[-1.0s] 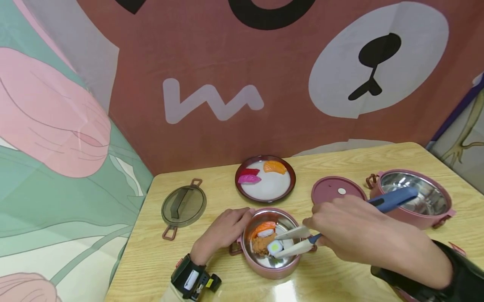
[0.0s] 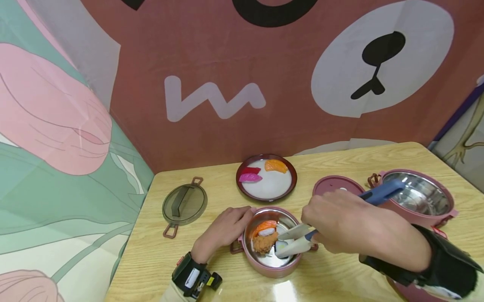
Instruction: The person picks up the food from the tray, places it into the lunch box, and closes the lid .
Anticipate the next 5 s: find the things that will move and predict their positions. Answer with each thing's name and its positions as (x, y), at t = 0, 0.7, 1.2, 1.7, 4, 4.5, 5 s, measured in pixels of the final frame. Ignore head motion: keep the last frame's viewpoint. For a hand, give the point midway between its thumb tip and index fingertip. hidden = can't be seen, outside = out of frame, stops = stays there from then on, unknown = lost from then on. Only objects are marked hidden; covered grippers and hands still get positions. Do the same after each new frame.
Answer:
blue and white tongs: (339, 217) (356, 206) (365, 201) (375, 195) hidden hidden (454, 218)
toy maki roll: (281, 247) (259, 235) stops
large pink steel-lined lunch box: (414, 198) (414, 198) (414, 198) (414, 198) hidden hidden (400, 204)
small maroon lid: (339, 188) (339, 188) (339, 188) (339, 188) (339, 188) (339, 188) (341, 201)
left hand: (258, 212) (258, 212) (258, 214) (258, 214) (223, 210) stops
right hand: (316, 243) (330, 227) (340, 220) (333, 202) unknown

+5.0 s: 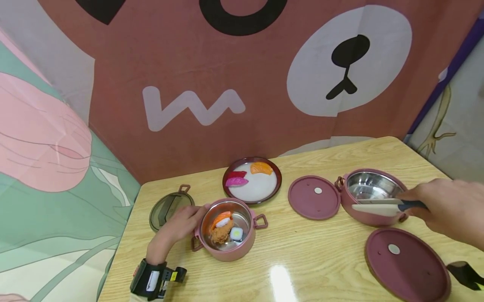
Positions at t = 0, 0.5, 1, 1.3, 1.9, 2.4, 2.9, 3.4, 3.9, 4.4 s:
blue and white tongs: (423, 206) (411, 223) (408, 238) (407, 248) (403, 266) (399, 279) (396, 279) (370, 271) (378, 253) (393, 232)
small pink lunch box with loop handles: (228, 230) (228, 230) (228, 230) (228, 230) (224, 229) (217, 228) stops
large pink steel-lined lunch box: (374, 196) (361, 209) (360, 221) (358, 229) (352, 244) (336, 260) (315, 271) (294, 271) stops
small maroon lid: (314, 197) (300, 202) (297, 207) (294, 210) (289, 215) stops
large maroon lid: (408, 264) (411, 271) (416, 281) (416, 286) (413, 292) hidden hidden hidden (418, 292) (418, 292)
left hand: (210, 214) (210, 214) (210, 214) (211, 213) (207, 214) (200, 211) (201, 205) (250, 230) (262, 247) (266, 252)
right hand: (410, 206) (395, 225) (393, 240) (394, 250) (390, 279) (375, 299) outside outside (349, 267) (355, 242)

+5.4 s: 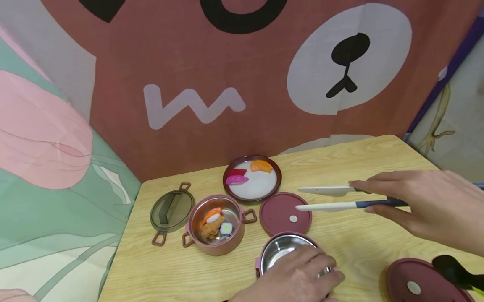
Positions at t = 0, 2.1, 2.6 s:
blue and white tongs: (389, 197) (336, 151) (330, 153)
large maroon lid: (425, 285) (386, 274) (368, 266)
left hand: (343, 289) (372, 296) (360, 279)
right hand: (364, 200) (315, 157) (309, 160)

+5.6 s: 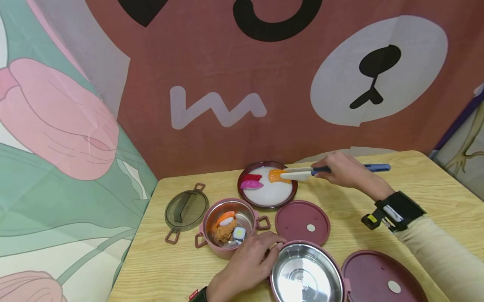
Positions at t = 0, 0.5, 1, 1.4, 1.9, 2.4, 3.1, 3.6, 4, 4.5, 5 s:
blue and white tongs: (333, 171) (336, 173) (338, 173) (346, 171) (351, 176) (368, 183) (388, 202) (398, 226) (396, 243) (390, 249) (388, 245)
orange salmon piece: (279, 176) (280, 178) (278, 178) (279, 176) (273, 182) (278, 190) (286, 213) (298, 241) (302, 262) (300, 266) (302, 273)
right hand: (316, 173) (318, 175) (320, 175) (326, 173) (327, 179) (340, 187) (355, 208) (366, 234) (369, 254) (361, 258) (354, 254)

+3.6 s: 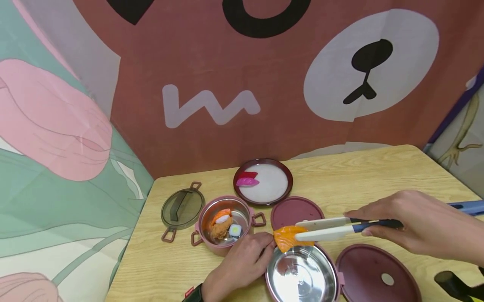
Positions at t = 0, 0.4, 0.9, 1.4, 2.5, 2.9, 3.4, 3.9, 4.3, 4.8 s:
blue and white tongs: (389, 221) (388, 237) (382, 243) (380, 239) (358, 207) (345, 196) (327, 184) (309, 179) (304, 176) (294, 176)
orange salmon piece: (292, 237) (296, 257) (295, 261) (297, 269) stops
right hand: (358, 229) (361, 248) (354, 253) (347, 249) (329, 213) (318, 202) (305, 189) (291, 184) (286, 181) (280, 180)

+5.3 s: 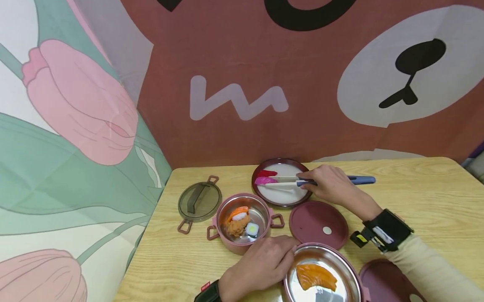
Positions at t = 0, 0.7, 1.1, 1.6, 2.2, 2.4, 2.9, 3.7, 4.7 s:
blue and white tongs: (319, 181) (325, 183) (329, 186) (338, 189) (340, 193) (344, 196) (352, 202) (373, 215) (410, 236)
magenta sushi piece: (265, 180) (268, 183) (271, 184) (275, 185) (274, 189) (275, 191) (277, 195) (285, 208) (308, 234)
right hand: (301, 184) (307, 186) (311, 188) (316, 191) (319, 195) (322, 198) (331, 204) (346, 217) (374, 241)

